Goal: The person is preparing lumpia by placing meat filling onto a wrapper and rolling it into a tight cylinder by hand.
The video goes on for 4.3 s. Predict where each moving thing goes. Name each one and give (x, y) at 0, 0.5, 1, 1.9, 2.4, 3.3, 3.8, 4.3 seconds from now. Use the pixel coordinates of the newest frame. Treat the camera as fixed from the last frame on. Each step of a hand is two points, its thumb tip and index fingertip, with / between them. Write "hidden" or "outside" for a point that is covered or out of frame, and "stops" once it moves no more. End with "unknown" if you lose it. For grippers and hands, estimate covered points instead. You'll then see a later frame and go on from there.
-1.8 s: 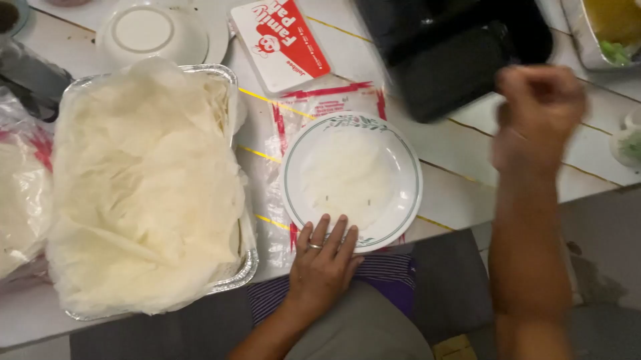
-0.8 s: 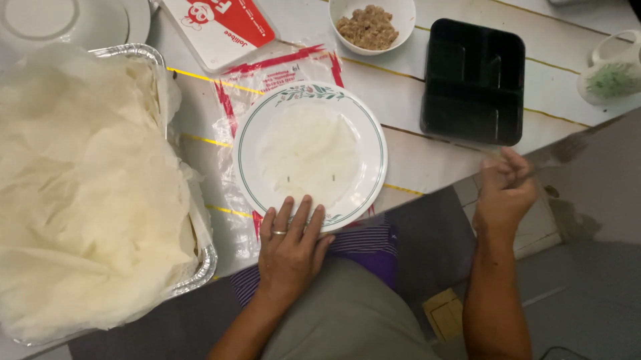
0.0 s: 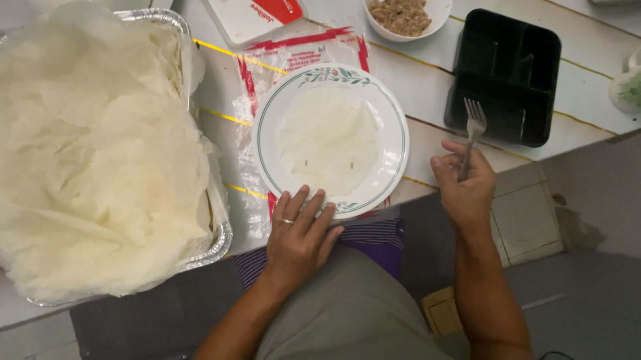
metal fork: (470, 142) (440, 116) (418, 113) (429, 15) (417, 21) (416, 10) (410, 23) (417, 11)
left hand: (341, 228)/(334, 207) (326, 220)/(326, 208) (328, 217)/(331, 208) (337, 212)/(337, 208) stops
right hand: (436, 157)/(446, 144) (414, 144)/(422, 129) (403, 141)/(408, 125) (447, 24)/(436, 18) (441, 37)/(437, 45) (453, 13)/(438, 23) (440, 23)/(423, 32) (448, 26)/(432, 24)

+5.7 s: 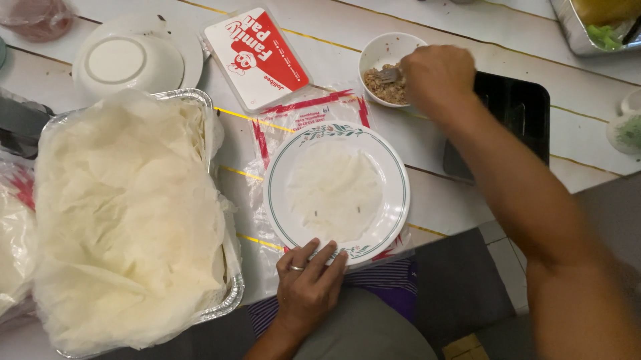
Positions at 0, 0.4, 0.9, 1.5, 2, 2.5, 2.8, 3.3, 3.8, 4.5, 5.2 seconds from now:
metal fork: (399, 72) (402, 87) (410, 90) (404, 90) (406, 95) (431, 86) (436, 90) (401, 159) (374, 200) (367, 210) (368, 208)
portion of meat filling: hidden hidden hidden hidden hidden hidden hidden (364, 155) (339, 205) hidden hidden
left hand: (345, 260)/(345, 256) (344, 259)/(345, 255) (345, 258)/(345, 254) (346, 258)/(346, 254) (346, 258)/(344, 255) (344, 270)/(341, 259) (339, 280)/(333, 268) (320, 278)/(315, 267) (315, 254)/(315, 241) (348, 215)/(342, 205) (340, 216)/(336, 211)
right hand: (417, 81)/(408, 78) (412, 90)/(407, 87) (417, 89)/(416, 89) (436, 100)/(420, 105) (412, 98)/(411, 95) (436, 91)/(435, 86) (445, 97)/(441, 93) (417, 167)/(409, 158) (389, 204)/(383, 198) (384, 217)/(378, 210) (393, 220)/(385, 210)

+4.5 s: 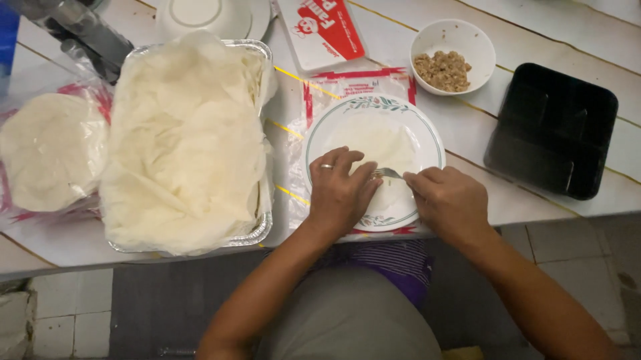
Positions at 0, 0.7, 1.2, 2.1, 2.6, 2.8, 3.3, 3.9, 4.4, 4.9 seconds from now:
metal fork: (397, 176) (398, 176) (406, 173) (408, 178) (497, 72) (479, 74) (470, 78) (468, 86) (461, 82) (468, 91)
left hand: (377, 179)/(373, 167) (369, 179)/(366, 174) (364, 179)/(359, 167) (365, 178)/(366, 175) (366, 180)/(362, 172) (363, 180)/(362, 173) (363, 177)/(362, 167) (360, 175)/(358, 164) stops
right hand: (413, 186)/(408, 178) (420, 192)/(414, 181) (427, 188)/(421, 180) (428, 190)/(423, 184) (528, 84)/(522, 91) (512, 89)/(502, 87) (508, 89)/(502, 94) (485, 88)/(481, 89) (496, 92)/(483, 93) (485, 92)/(477, 95)

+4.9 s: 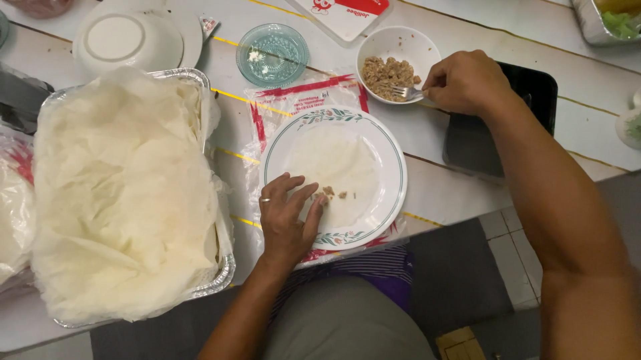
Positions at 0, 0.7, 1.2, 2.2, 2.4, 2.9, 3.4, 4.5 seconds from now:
metal fork: (418, 93) (426, 77) (368, 163) (362, 191) (364, 192) (433, 105) (411, 68) (422, 80)
left hand: (320, 198)/(315, 187) (307, 196)/(302, 183) (286, 192)/(284, 176) (335, 196)/(334, 191) (333, 197)/(333, 193) (329, 198)/(325, 189) (307, 199)/(302, 185) (311, 215)/(298, 195)
right hand: (433, 93)/(426, 96) (437, 79)/(437, 78) (387, 165)/(381, 157) (380, 193)/(375, 189) (382, 194)/(377, 190) (439, 111)/(434, 112) (435, 77)/(418, 69) (317, 203)/(317, 187)

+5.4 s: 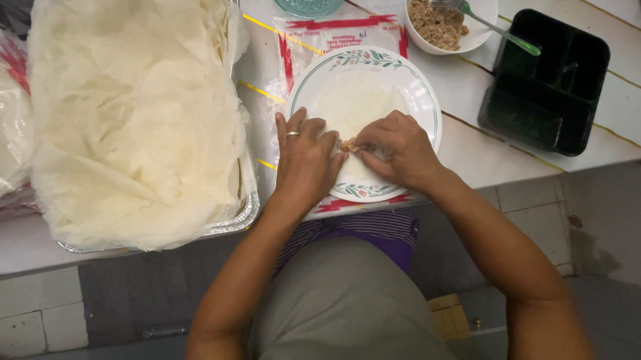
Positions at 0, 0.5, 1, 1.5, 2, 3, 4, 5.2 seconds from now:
portion of meat filling: (349, 146) (348, 146) (346, 146) (347, 146) (357, 147) (358, 146) (362, 145) (366, 145)
left hand: (343, 154)/(336, 136) (337, 157)/(340, 145) (339, 160)/(337, 144) (338, 172)/(330, 139) (343, 174)/(332, 140) (355, 154)/(353, 142) stops
right hand: (359, 150)/(355, 143) (356, 151)/(354, 141) (354, 146)/(353, 140) (352, 147)/(352, 138) (372, 159)/(370, 131) (364, 147)/(362, 135) (365, 149)/(362, 134) (376, 133)/(373, 127)

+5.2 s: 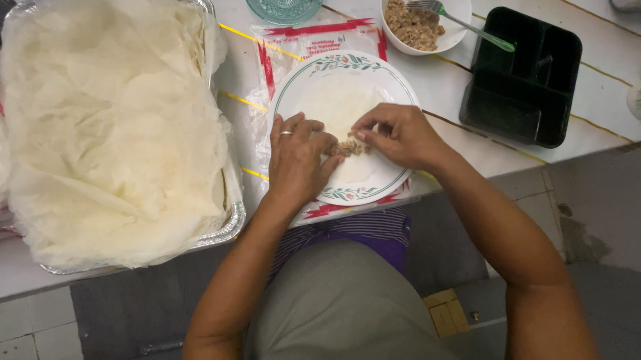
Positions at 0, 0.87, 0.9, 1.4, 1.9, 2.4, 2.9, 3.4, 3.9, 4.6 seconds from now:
left hand: (337, 157)/(333, 146) (339, 156)/(335, 144) (339, 156)/(335, 144) (340, 154)/(338, 143) (341, 158)/(339, 140) (345, 157)/(339, 140) (347, 153)/(336, 129) (354, 139)/(341, 114) (349, 145)/(350, 137) (336, 141)/(337, 135)
right hand: (358, 135)/(355, 129) (349, 143)/(349, 135) (349, 142)/(348, 135) (355, 144)/(351, 137) (379, 111)/(375, 105) (423, 20)/(428, 19) (409, 8)/(411, 8) (358, 131)/(357, 119) (353, 140)/(350, 132) (377, 113)/(376, 104)

